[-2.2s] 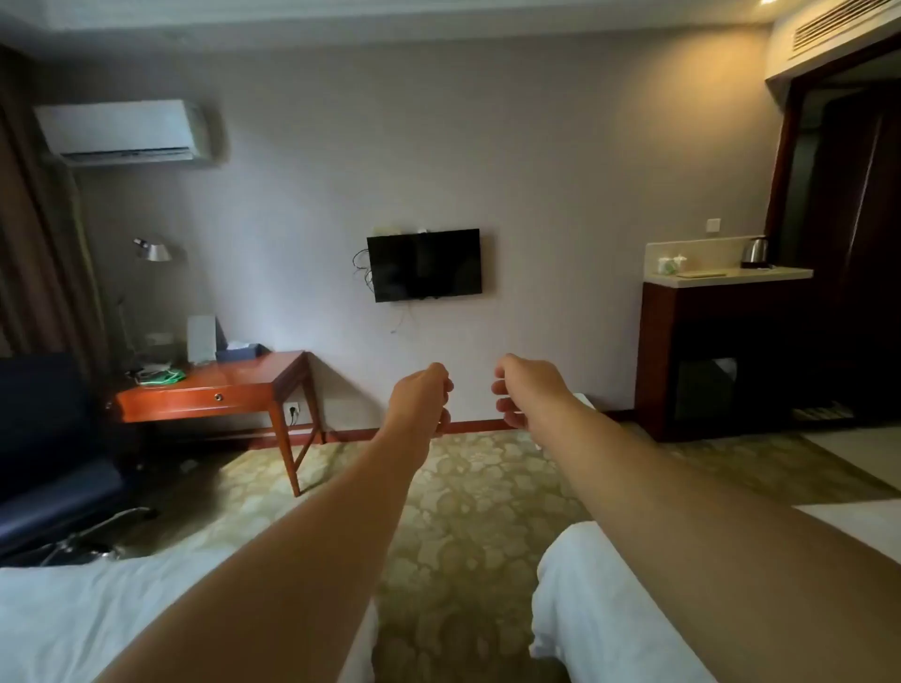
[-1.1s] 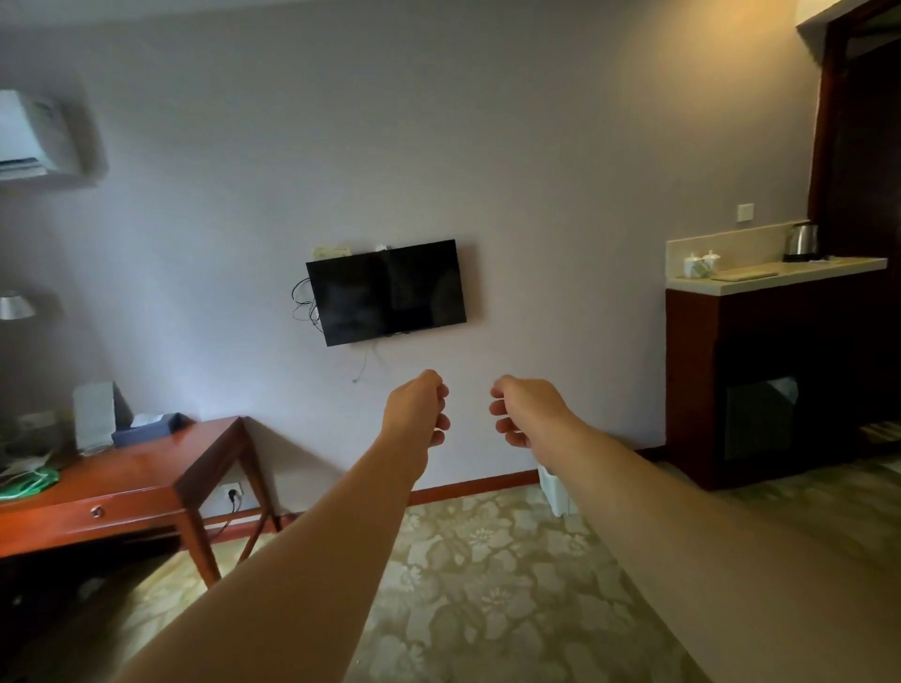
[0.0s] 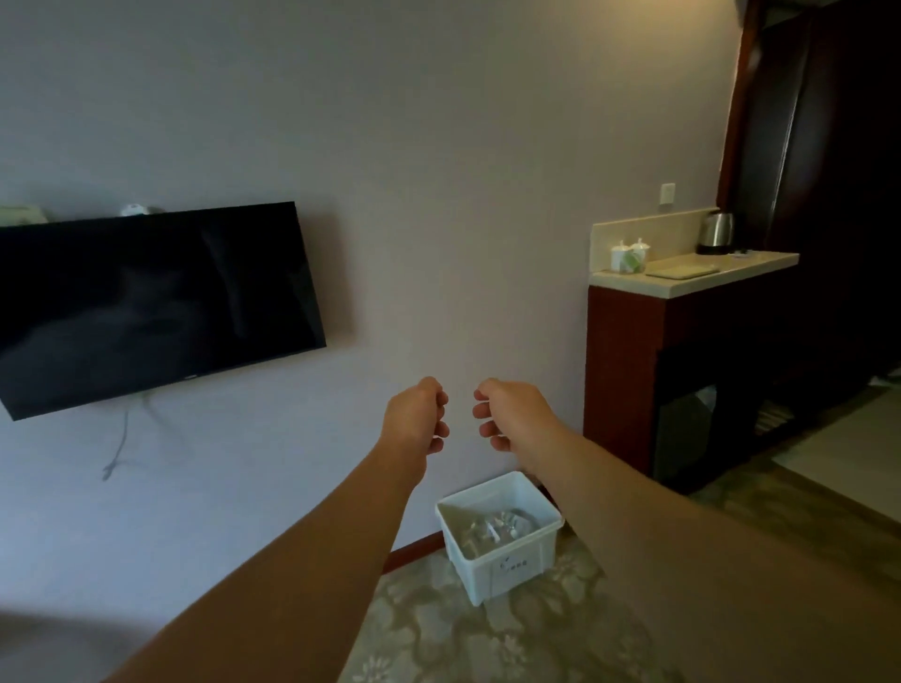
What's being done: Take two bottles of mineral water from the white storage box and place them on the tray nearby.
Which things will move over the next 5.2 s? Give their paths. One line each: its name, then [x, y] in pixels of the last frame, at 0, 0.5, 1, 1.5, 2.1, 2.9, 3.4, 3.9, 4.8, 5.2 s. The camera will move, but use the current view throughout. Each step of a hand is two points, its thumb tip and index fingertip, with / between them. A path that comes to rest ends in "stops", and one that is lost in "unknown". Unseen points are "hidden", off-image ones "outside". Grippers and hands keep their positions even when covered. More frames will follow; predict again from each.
clear water bottle with white cap: hidden hidden [495, 528] [495, 528] [495, 528] [484, 517] [481, 494] [495, 470] [571, 257] [643, 225]
clear water bottle with white cap: hidden hidden hidden hidden hidden [493, 521] [493, 503] [511, 479] [589, 274] [668, 231]
left hand: [435, 396]/[446, 406] [493, 336]/[499, 338] [474, 379]/[477, 379] [480, 451]/[483, 451] [496, 513]/[495, 510] [480, 529]/[478, 516] [480, 496]/[483, 502] [493, 473]/[498, 473] [573, 254]/[582, 264] [650, 222]/[651, 224]
right hand: [486, 393]/[474, 402] [529, 331]/[523, 335] [502, 374]/[499, 376] [494, 434]/[491, 436] [495, 509]/[497, 511] [498, 524]/[496, 520] [496, 495]/[489, 487] [498, 466]/[495, 463] [585, 257]/[584, 259] [663, 211]/[663, 212]

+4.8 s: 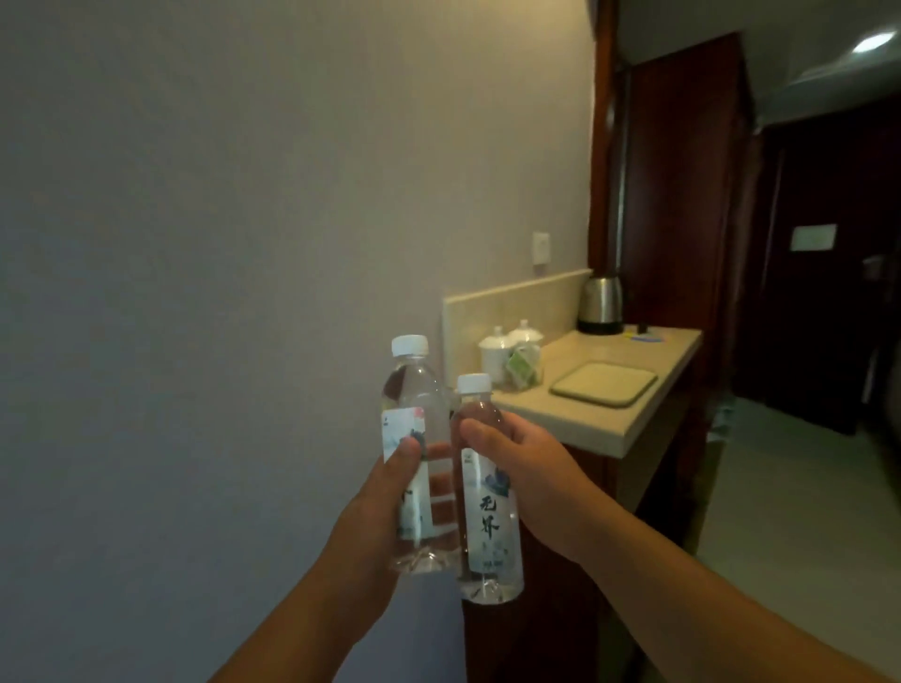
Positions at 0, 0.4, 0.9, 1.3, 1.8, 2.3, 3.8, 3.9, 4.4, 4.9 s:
clear water bottle with white cap: [418, 458] [647, 326] [655, 323] [609, 318] [584, 342] [583, 345] hidden hidden hidden hidden
clear water bottle with white cap: [484, 490] [740, 335] [721, 325] [647, 310] [605, 332] [606, 330] hidden hidden hidden hidden
left hand: [425, 442]/[457, 456] [668, 319]/[643, 319] [663, 316]/[648, 317] [619, 316]/[600, 317] [586, 346]/[567, 338] [585, 352]/[561, 337] outside outside outside outside
right hand: [462, 432]/[455, 427] [696, 281]/[674, 282] [687, 297]/[680, 289] [622, 298]/[619, 287] [584, 322]/[576, 312] [584, 324]/[578, 309] [276, 666]/outside outside outside outside

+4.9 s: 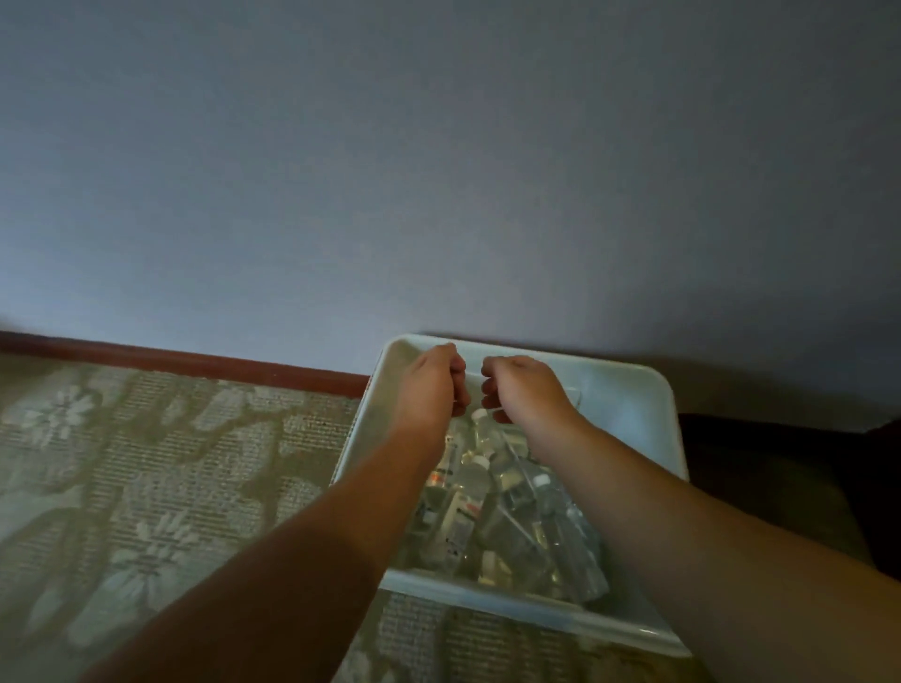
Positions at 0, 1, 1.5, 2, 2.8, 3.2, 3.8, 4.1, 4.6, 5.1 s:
clear water bottle with white cap: [459, 515] [462, 519] [478, 437] outside hidden hidden hidden hidden hidden hidden
clear water bottle with white cap: [594, 473] [571, 478] [522, 421] outside hidden hidden hidden hidden hidden hidden
left hand: [456, 359]/[464, 373] [486, 531]/[446, 455] [488, 427]/[491, 421] outside unknown
right hand: [488, 364]/[479, 378] [546, 476]/[568, 460] [534, 418]/[510, 427] outside/[650, 119] unknown

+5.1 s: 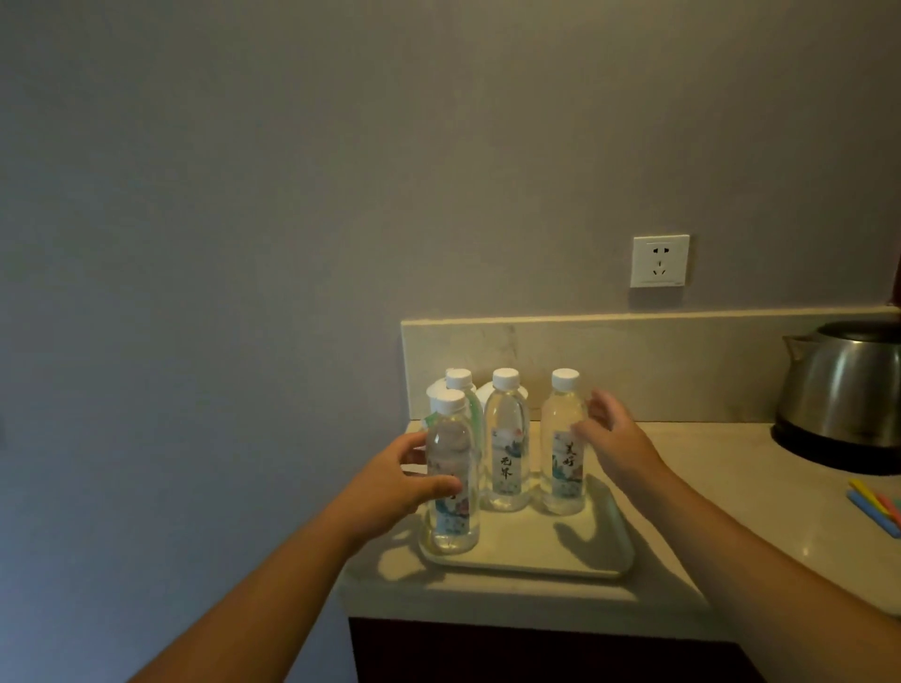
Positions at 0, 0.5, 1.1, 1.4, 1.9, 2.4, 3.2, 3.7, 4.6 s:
left hand: [457, 474]/[443, 433] [216, 407]/[224, 432] outside outside outside [60, 555]/[58, 567] outside outside outside
right hand: [570, 419]/[583, 392] [325, 347]/[317, 339] outside outside [14, 499]/outside [81, 559]/[71, 565] outside outside outside

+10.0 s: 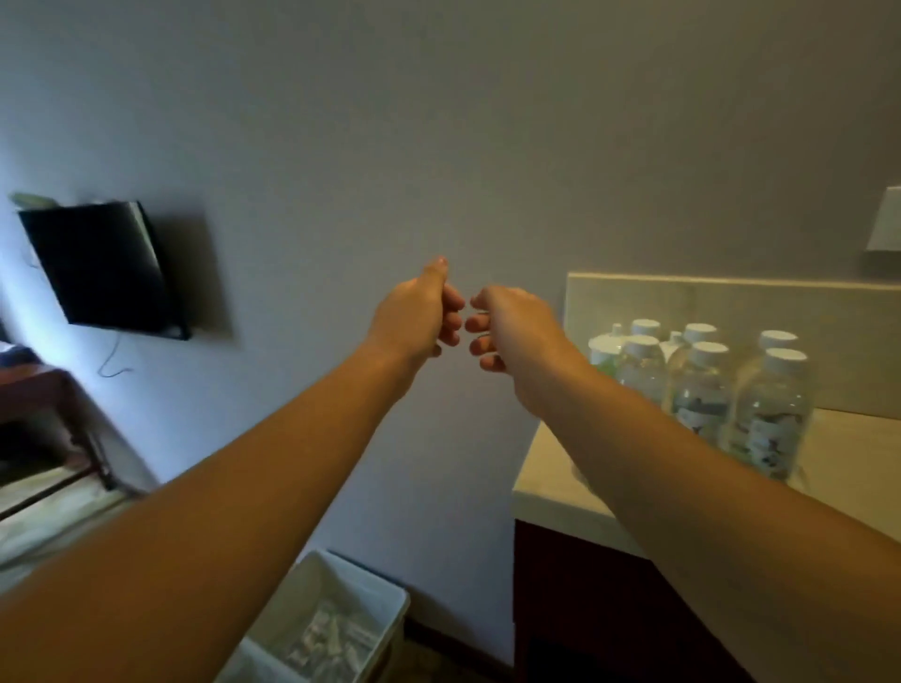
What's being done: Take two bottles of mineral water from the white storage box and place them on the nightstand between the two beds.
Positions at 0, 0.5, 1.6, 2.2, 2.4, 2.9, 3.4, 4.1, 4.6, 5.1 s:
clear water bottle with white cap: hidden hidden hidden hidden hidden [301, 618] [295, 627] [269, 483] outside hidden
clear water bottle with white cap: hidden hidden [308, 628] [308, 628] [308, 628] [314, 625] [341, 610] [297, 494] outside hidden
left hand: [436, 259]/[459, 307] [120, 336]/[134, 372] [261, 450]/[269, 461] [300, 576]/[303, 582] [302, 600]/[302, 603] [290, 646]/[293, 626] [295, 628]/[298, 619] [284, 456]/[298, 464] outside unknown
right hand: [478, 300]/[467, 309] [218, 372]/[210, 378] [285, 462]/[278, 467] [316, 583]/[310, 590] [308, 611]/[311, 607] [311, 630]/[313, 617] [340, 604]/[339, 612] [295, 496]/[304, 488] outside unknown

